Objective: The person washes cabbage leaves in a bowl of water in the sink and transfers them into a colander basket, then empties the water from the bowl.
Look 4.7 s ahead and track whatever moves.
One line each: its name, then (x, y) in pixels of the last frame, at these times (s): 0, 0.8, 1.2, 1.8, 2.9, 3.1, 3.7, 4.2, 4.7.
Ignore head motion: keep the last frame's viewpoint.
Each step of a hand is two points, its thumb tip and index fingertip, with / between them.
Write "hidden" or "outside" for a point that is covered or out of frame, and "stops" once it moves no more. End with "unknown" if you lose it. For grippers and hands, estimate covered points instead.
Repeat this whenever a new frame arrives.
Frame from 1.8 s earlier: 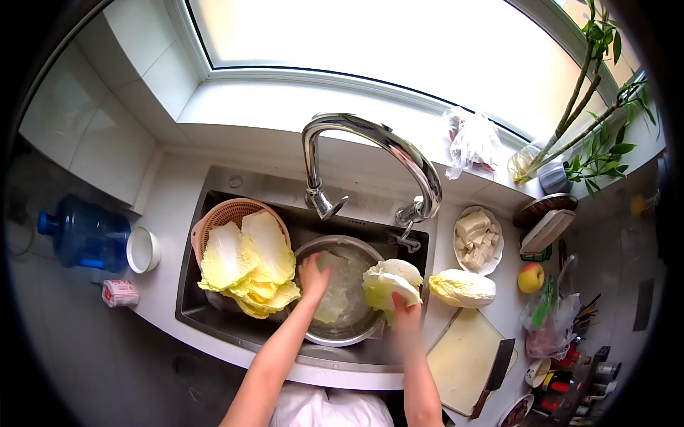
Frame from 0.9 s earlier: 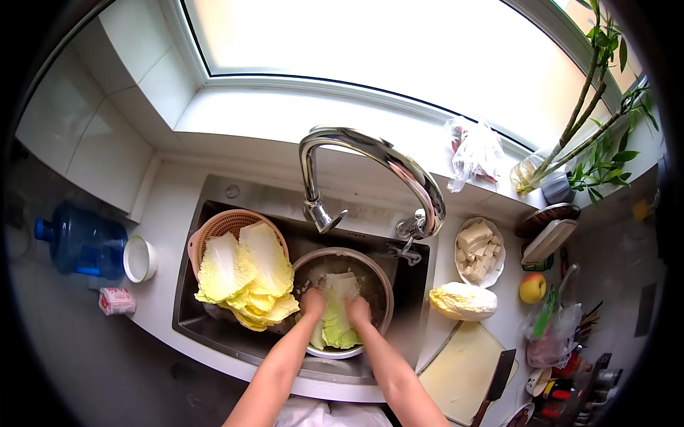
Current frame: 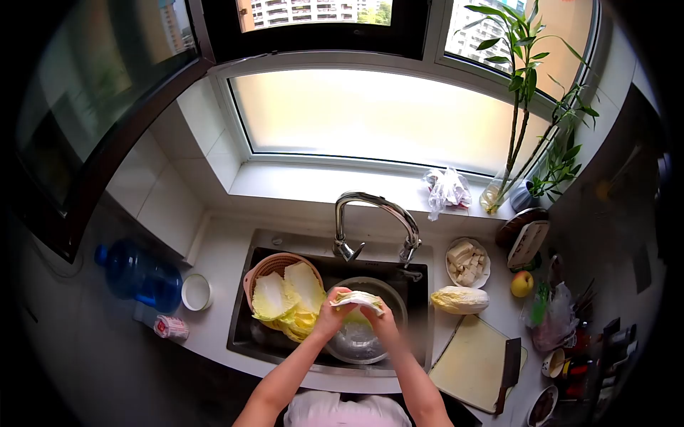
pink plastic colander: (282, 283) (282, 283) (288, 291) (290, 293) (280, 306) (281, 305) (299, 305) (339, 313) (353, 318)
stainless steel bowl: (363, 319) (363, 319) (365, 314) (376, 308) (372, 321) stops
chrome gooseneck faucet: (379, 202) (379, 202) (379, 202) (379, 202) (379, 202) (379, 202) (377, 215) stops
bunch of green-white cabbage leaves: (357, 304) (284, 289) (284, 289) (284, 289) (284, 289) (284, 289) (284, 289) (361, 308) (373, 304)
pile of yellow cabbage leaves: (290, 301) (290, 301) (290, 301) (290, 301) (290, 301) (290, 301) (290, 301) (348, 334) (355, 326)
left hand: (357, 303)/(350, 292) (267, 339)/(264, 331) (281, 312)/(277, 311) (277, 318)/(275, 306) (256, 335)/(256, 323) (254, 335)/(255, 323) (269, 332)/(272, 319) (324, 326)/(321, 318) (326, 304)/(319, 301)
right hand: (363, 307)/(362, 300) (388, 347)/(392, 344) (395, 329)/(400, 332) (386, 329)/(380, 310) (362, 262)/(360, 244) (365, 262)/(361, 254) (390, 269)/(398, 259) (338, 342)/(352, 318) (368, 334)/(385, 319)

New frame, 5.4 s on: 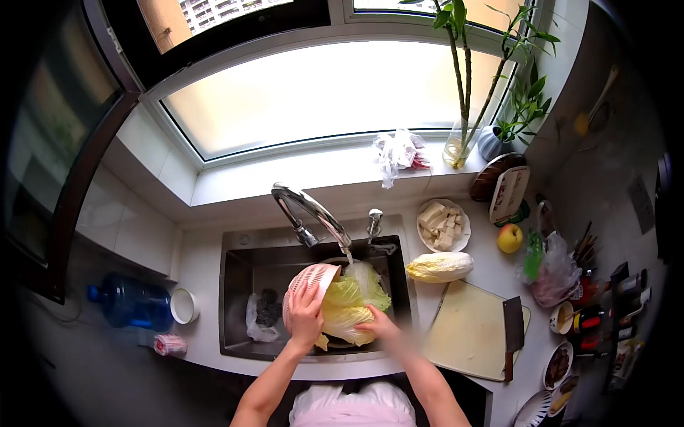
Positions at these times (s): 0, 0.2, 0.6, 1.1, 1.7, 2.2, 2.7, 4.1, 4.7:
pink plastic colander: (310, 294) (307, 292) (286, 281) (278, 288) (252, 286) (260, 292) (268, 290) stops
stainless steel bowl: (355, 307) (355, 307) (355, 307) (355, 307) (355, 307) (336, 304) stops
left hand: (320, 307)/(321, 300) (316, 310)/(317, 305) (287, 304)/(288, 310) (271, 322)/(270, 329) (252, 317)/(252, 324) (232, 309)/(232, 304) (236, 301)/(239, 303) (324, 236)/(321, 238) (323, 233)/(319, 236)
right hand: (355, 327)/(360, 307) (357, 323)/(366, 306) (360, 319)/(363, 314) (289, 304)/(296, 285) (314, 308)/(311, 299) (350, 278)/(351, 275) (321, 305)/(323, 304) (343, 253)/(341, 236) (339, 258)/(338, 241)

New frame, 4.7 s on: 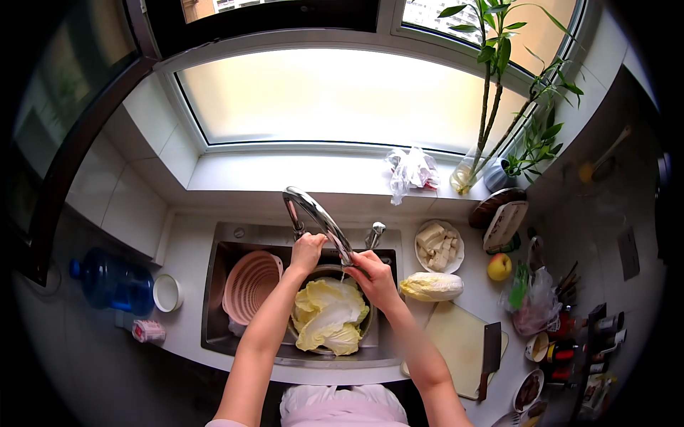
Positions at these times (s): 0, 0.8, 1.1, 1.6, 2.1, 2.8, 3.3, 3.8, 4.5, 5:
pale yellow cabbage leaf: hidden hidden hidden (339, 313) (366, 309) (334, 294) (338, 290) (340, 297) (332, 275) (321, 291)
left hand: (326, 239)/(321, 242) (326, 241)/(321, 245) (326, 241)/(321, 243) (329, 267)/(326, 257) (336, 276)/(333, 277) (333, 273)/(332, 265) (308, 273)/(309, 267) (335, 265)/(337, 262) (322, 270)/(325, 264) (280, 320)/(284, 314)
right hand: (347, 270)/(348, 254) (348, 279)/(354, 254) (358, 296)/(360, 288) (351, 306)/(358, 306) (382, 292)/(379, 296) (339, 296)/(340, 287) (329, 272)/(333, 271) (335, 284)/(346, 268) (338, 274)/(337, 275) (329, 286)/(329, 281)

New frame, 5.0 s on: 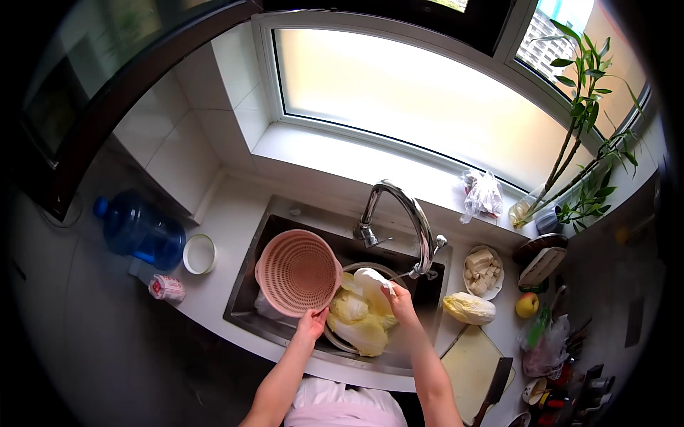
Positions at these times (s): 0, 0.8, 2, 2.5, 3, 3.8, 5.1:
pale yellow cabbage leaf: (375, 290) (300, 271) stops
pale yellow cabbage leaf: hidden hidden (374, 286) (374, 294) (395, 305) (387, 309) (375, 274)
left hand: (314, 308)/(319, 303) (286, 302)/(290, 300) (388, 241)/(393, 236) (388, 241)/(392, 236) (416, 273)/(429, 261) (388, 277)/(390, 278) (376, 266)/(376, 263)
right hand: (381, 287)/(381, 282) (311, 275)/(316, 265) (397, 291)/(391, 294) (378, 288)/(378, 293) (385, 275)/(381, 273) (388, 301)/(394, 290) (372, 292)/(379, 286)

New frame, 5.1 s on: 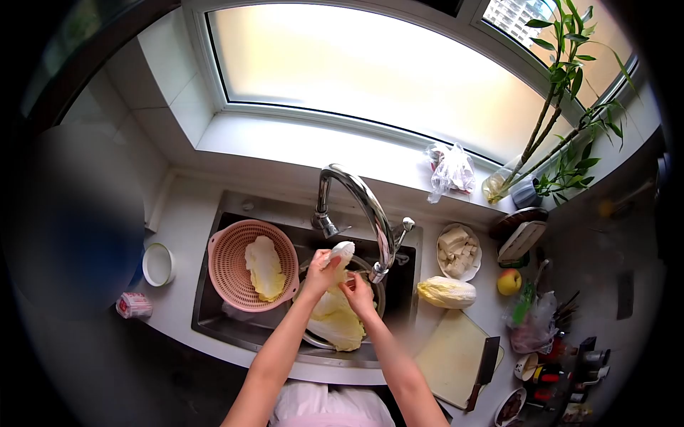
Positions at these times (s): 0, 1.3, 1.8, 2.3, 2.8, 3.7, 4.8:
pale yellow cabbage leaf: (339, 267) (364, 295) (361, 287) (362, 298) (358, 282) (239, 265) (239, 265)
pale yellow cabbage leaf: hidden hidden hidden hidden hidden (349, 281) (366, 291)
left hand: (339, 258)/(339, 254) (363, 257)/(362, 260) (362, 260)/(364, 257) (355, 259)/(362, 263) (362, 276)/(363, 273) (308, 276)/(309, 273) (364, 256)/(365, 257)
right hand: (339, 285)/(346, 278) (364, 286)/(364, 300) (360, 287)/(357, 293) (363, 304)/(362, 309) (362, 287)/(364, 293) (353, 290)/(356, 277) (365, 287)/(358, 299)

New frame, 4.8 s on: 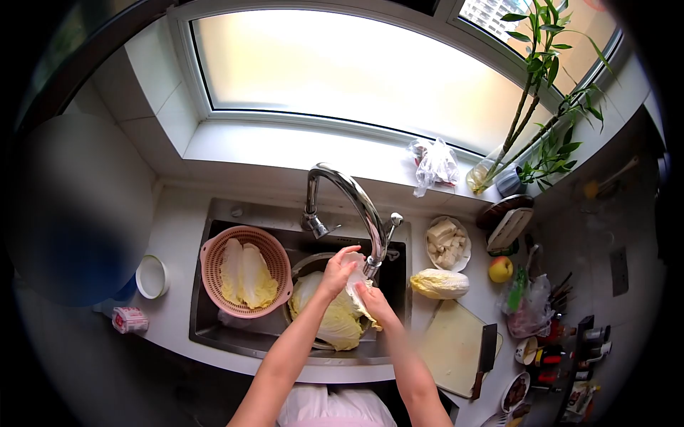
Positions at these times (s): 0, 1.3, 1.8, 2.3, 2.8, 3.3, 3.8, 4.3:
pale yellow cabbage leaf: (360, 288) (349, 284) (248, 272) (245, 274) (245, 274) (245, 274) (245, 274) hidden
pale yellow cabbage leaf: hidden (307, 290) (308, 292) (341, 274) (362, 290) (368, 295) (354, 281) (248, 273)
left hand: (355, 253)/(357, 254) (340, 274)/(347, 280) (233, 265)/(221, 257) (327, 276)/(330, 280) (353, 264)/(354, 266) (349, 259)/(353, 266) (353, 266)/(350, 261) (235, 264)/(224, 252)
right hand: (358, 284)/(353, 297) (356, 283)/(355, 282) (293, 301)/(303, 280) (357, 283)/(345, 273) (366, 291)/(366, 284) (375, 292)/(374, 292) (365, 279)/(361, 278) (325, 320)/(328, 303)

